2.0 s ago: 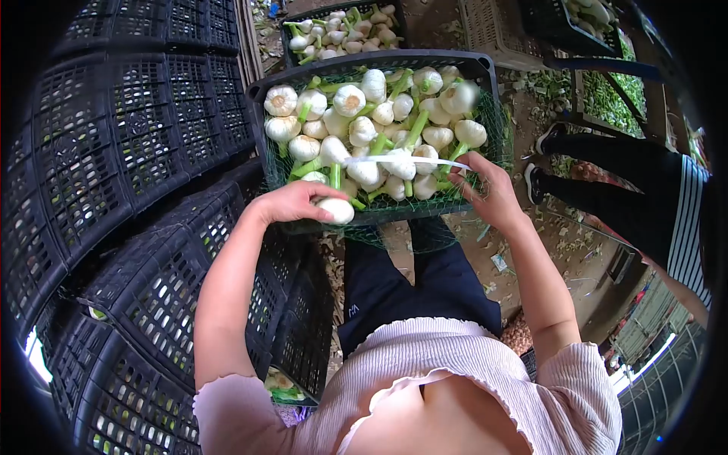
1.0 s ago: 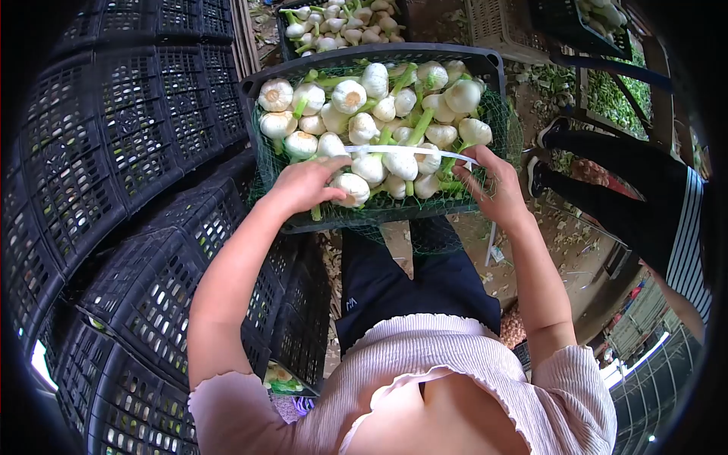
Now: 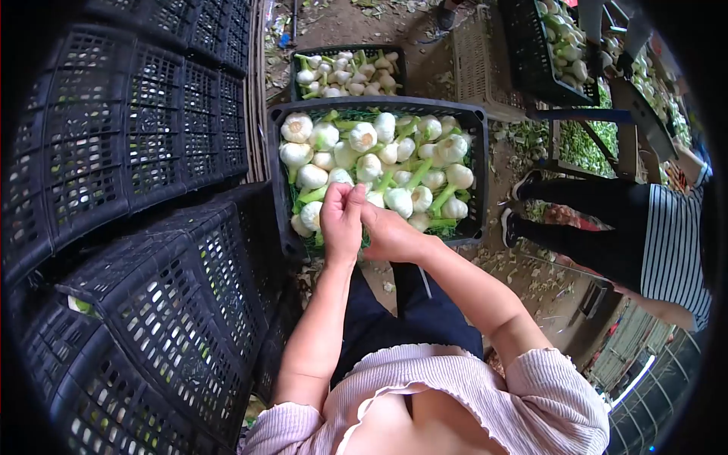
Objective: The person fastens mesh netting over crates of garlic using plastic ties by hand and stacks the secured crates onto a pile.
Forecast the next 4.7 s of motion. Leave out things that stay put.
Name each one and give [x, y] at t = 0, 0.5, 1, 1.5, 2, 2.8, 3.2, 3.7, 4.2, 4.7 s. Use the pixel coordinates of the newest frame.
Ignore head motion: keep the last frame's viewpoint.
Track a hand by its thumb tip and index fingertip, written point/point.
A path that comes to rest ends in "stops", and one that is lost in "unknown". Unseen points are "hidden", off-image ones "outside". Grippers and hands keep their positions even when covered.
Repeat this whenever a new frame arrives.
green mesh netting: [370, 193] [378, 206] [357, 176] [351, 178] [374, 181] [375, 193] [381, 203] [377, 193] [386, 184] [376, 192]
white plastic tie: [423, 279] [408, 229] [385, 158] [393, 223] [339, 187] [424, 190] [426, 157] [336, 243] [354, 235] [384, 137]
left hand: [363, 189]/[359, 202] [352, 246]/[305, 194] [366, 167]/[364, 171] [366, 171]/[363, 173] [382, 191]/[378, 188] [380, 194]/[365, 177] [414, 232]/[363, 169] [390, 204]/[411, 176] [381, 202]/[402, 189] [391, 194]/[400, 185]
right hand: [363, 248]/[354, 207] [359, 205]/[363, 203] [395, 183]/[391, 131] [424, 222]/[425, 211] [389, 198]/[382, 185] [368, 204]/[371, 179] [372, 213]/[369, 202] [373, 207]/[371, 198] [390, 202]/[379, 193] [399, 166]/[403, 147]

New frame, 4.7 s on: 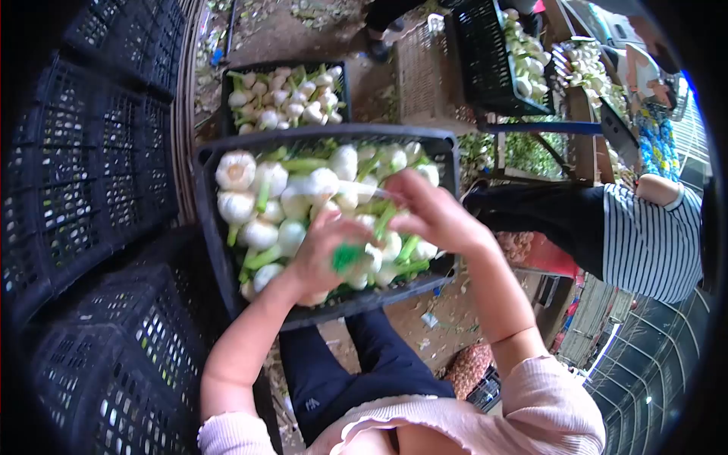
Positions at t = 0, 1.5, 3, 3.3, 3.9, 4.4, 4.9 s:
green mesh netting: [346, 256] [374, 257] [384, 270] [386, 267] [378, 266] [370, 273] [368, 268]
white plastic tie: [358, 189] [292, 207] hidden hidden [360, 195] [379, 186] [369, 190]
left hand: [365, 257]/[375, 245] [366, 251]/[360, 252] [377, 259]/[374, 259] [377, 261]/[372, 260] [380, 261]/[374, 262] [372, 271]/[368, 272] [372, 282]/[371, 278]
right hand: [383, 230]/[383, 201] [325, 217]/[299, 207] [291, 220]/[277, 224] [313, 160]/[297, 167] [423, 250]/[412, 227] [368, 197]/[364, 206] [376, 143]/[373, 171]

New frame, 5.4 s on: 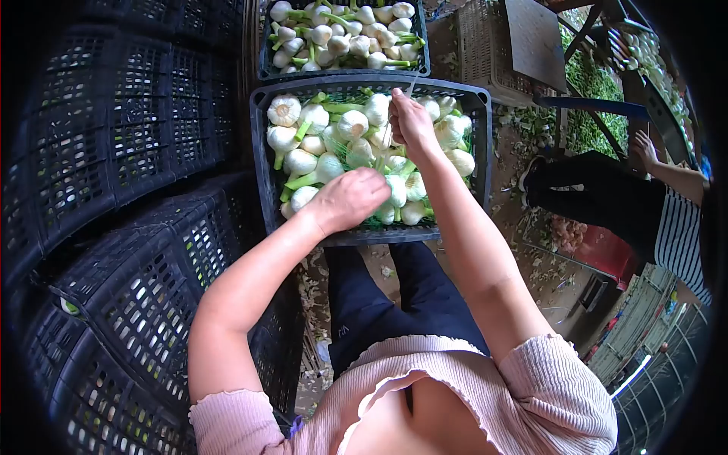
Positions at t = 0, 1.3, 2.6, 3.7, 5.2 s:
white garlic bulb with green stem: [328, 209] [328, 209] [328, 209] [328, 209] [386, 390]
black plastic crate of garlic: [371, 155] [371, 155] [371, 155] [371, 155] [349, 383]
green mesh netting: [384, 182] [386, 186] [378, 190] [370, 186] [381, 377]
white plastic tie: [392, 127] [354, 133] [398, 206] [370, 183] [394, 380]
left hand: [374, 206]/[382, 191] [376, 167]/[375, 165] [371, 170]/[372, 164] [320, 164]/[310, 147] [344, 404]/[341, 401]
right hand: [395, 91]/[396, 113] [410, 173]/[408, 177] [384, 169]/[379, 161] [398, 195]/[399, 173] [383, 323]/[383, 306]

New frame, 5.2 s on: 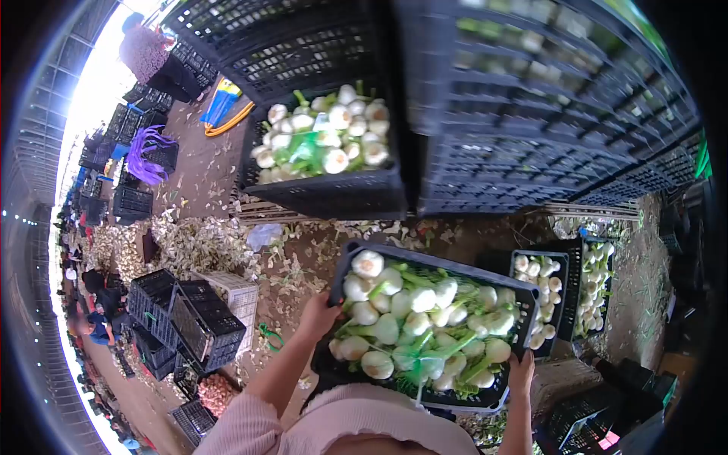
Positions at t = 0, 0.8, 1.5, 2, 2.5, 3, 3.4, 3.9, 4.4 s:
white garlic bulb with green stem: [378, 364] [215, 156] [261, 139] [276, 129] hidden hidden hidden hidden hidden
black plastic crate of garlic: [425, 328] [264, 109] [305, 102] outside stops
green mesh netting: [421, 361] [231, 114] [298, 104] hidden hidden hidden hidden hidden hidden
white plastic tie: [421, 375] [209, 124] [274, 114] hidden hidden hidden hidden hidden hidden
left hand: [337, 307]/[338, 302] [147, 139]/[150, 136] [183, 132]/[191, 131] [235, 227]/[241, 232] [377, 305]/[372, 307] [589, 297]/[586, 294] [572, 249]/[568, 250] [517, 234]/[515, 232] [503, 226]/[501, 224]
right hand: [511, 355]/[520, 352] [336, 45]/[359, 44] [369, 94]/[372, 75] [362, 127]/[379, 98] [498, 387]/[499, 385] [535, 370]/[534, 367] [650, 243]/[648, 240] [550, 305]/[560, 304] [548, 306]/[555, 309]

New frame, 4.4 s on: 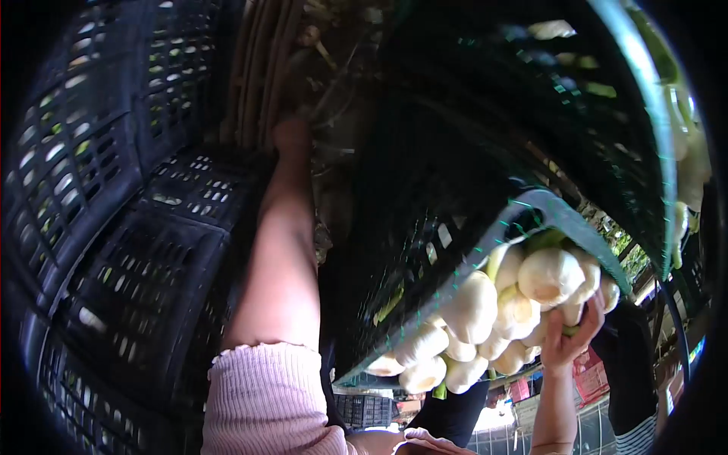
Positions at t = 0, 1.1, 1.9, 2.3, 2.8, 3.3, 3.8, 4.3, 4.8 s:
white plastic tie: hidden hidden hidden hidden [614, 386] [543, 338] [554, 412] [540, 339] [550, 390]
green mesh netting: [489, 296] [489, 296] [489, 296] [489, 296] [489, 296] [497, 298] [548, 369] [490, 289] [500, 330]

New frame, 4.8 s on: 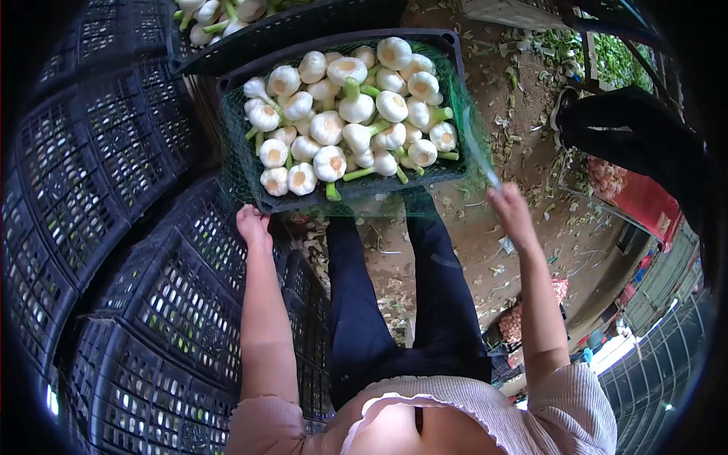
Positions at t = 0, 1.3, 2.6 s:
white plastic tie: [481, 159] [409, 108] hidden
green mesh netting: [347, 131] [338, 132] [339, 107]
left hand: [246, 206]/[250, 204] [301, 156]/[293, 139] [319, 116]/[316, 104]
right hand: [490, 190]/[493, 199] [359, 136]/[359, 123] [306, 147]/[308, 132]

